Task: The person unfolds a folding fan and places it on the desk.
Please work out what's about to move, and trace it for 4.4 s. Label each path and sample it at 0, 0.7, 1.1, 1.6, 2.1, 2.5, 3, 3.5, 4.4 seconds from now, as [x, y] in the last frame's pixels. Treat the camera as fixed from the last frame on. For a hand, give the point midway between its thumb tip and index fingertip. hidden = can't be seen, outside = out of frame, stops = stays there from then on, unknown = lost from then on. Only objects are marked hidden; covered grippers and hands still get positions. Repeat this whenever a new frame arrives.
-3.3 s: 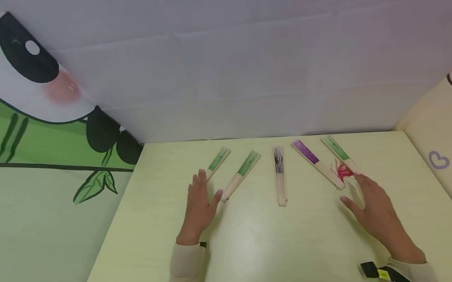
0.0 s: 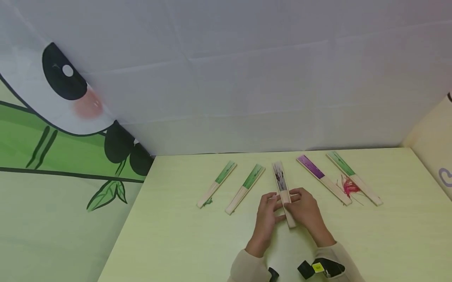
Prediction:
white floral folding fan: [284, 195] [282, 199] [279, 194] [280, 189] [277, 186] [280, 187] [286, 203] [294, 217] [299, 230]
left hand: [269, 193] [274, 199] [266, 201] [256, 201] [245, 203] [245, 206] [248, 215] [251, 230] [228, 235]
right hand: [280, 198] [276, 198] [285, 195] [296, 193] [297, 197] [304, 202] [312, 216] [317, 231] [325, 245]

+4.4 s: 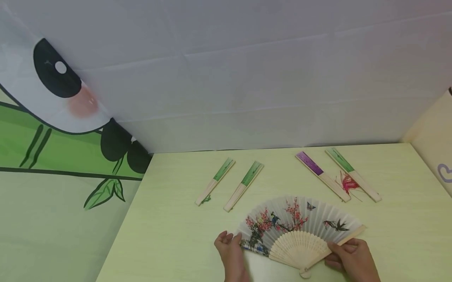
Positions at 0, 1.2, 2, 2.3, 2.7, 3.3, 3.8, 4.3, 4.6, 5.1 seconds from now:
green folding fan: [244, 186] [244, 186] [244, 186] [244, 186] [247, 185] [247, 185] [253, 183] stops
left hand: [227, 233] [220, 193] [227, 186] [228, 189] [229, 193] [233, 194] [243, 196] [246, 192] [247, 193] [240, 193]
right hand: [324, 242] [309, 211] [266, 190] [255, 189] [247, 191] [246, 192] [249, 184] [251, 188] [256, 188] [263, 186]

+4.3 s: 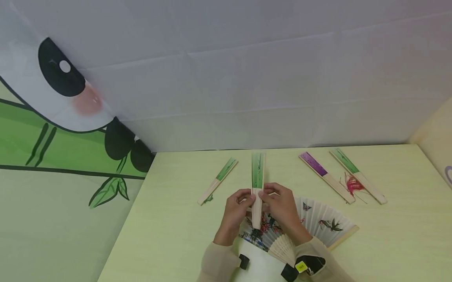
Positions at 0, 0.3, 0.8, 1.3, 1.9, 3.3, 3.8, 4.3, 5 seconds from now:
green folding fan: [258, 188] [258, 187] [257, 184] [258, 183] [259, 183] [272, 182] stops
left hand: [248, 192] [249, 193] [242, 193] [236, 199] [232, 201] [244, 199] [238, 202] [233, 202] [210, 194]
right hand: [254, 188] [258, 189] [265, 186] [277, 186] [280, 191] [290, 189] [294, 190] [306, 195] [283, 187]

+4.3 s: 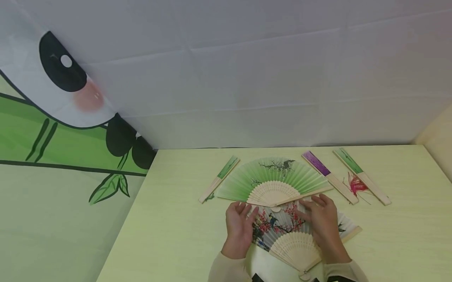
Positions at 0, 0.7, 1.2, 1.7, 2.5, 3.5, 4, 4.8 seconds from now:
green folding fan with green tassel: [219, 179] [219, 179] [219, 179] [219, 179] [221, 180] [216, 178] [227, 179] [236, 178]
left hand: [234, 201] [210, 193] [198, 182] [201, 178] [208, 186] [206, 184] [218, 186] [227, 185]
right hand: [308, 195] [285, 187] [259, 185] [242, 181] [230, 180] [222, 180] [222, 177] [237, 180]

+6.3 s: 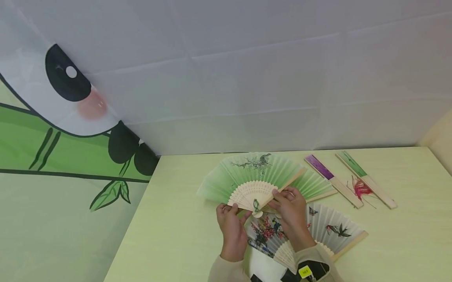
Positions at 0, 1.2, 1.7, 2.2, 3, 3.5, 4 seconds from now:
green folding fan with green tassel: [253, 182] [239, 180] [219, 176] [206, 178] [199, 183] stops
left hand: [226, 202] [210, 202] [191, 199] [179, 200] [177, 200] [173, 200] [173, 202]
right hand: [270, 190] [259, 189] [239, 182] [223, 184] [214, 184] [213, 190] [215, 191]

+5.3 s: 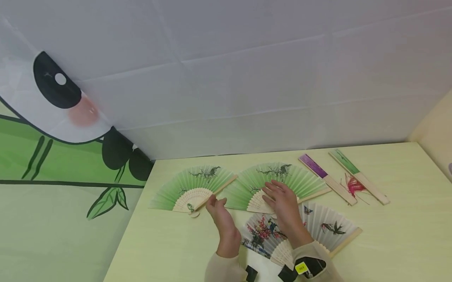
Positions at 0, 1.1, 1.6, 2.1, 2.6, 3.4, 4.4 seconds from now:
purple folding fan: [327, 179] [327, 179] [327, 179] [327, 168] [328, 169] [321, 180] [319, 189]
left hand: [212, 196] [251, 187] [271, 186] [286, 186] [299, 184] [311, 183] [314, 192]
right hand: [264, 185] [314, 169] [329, 167] [330, 173] [330, 176] [321, 189] [318, 190]

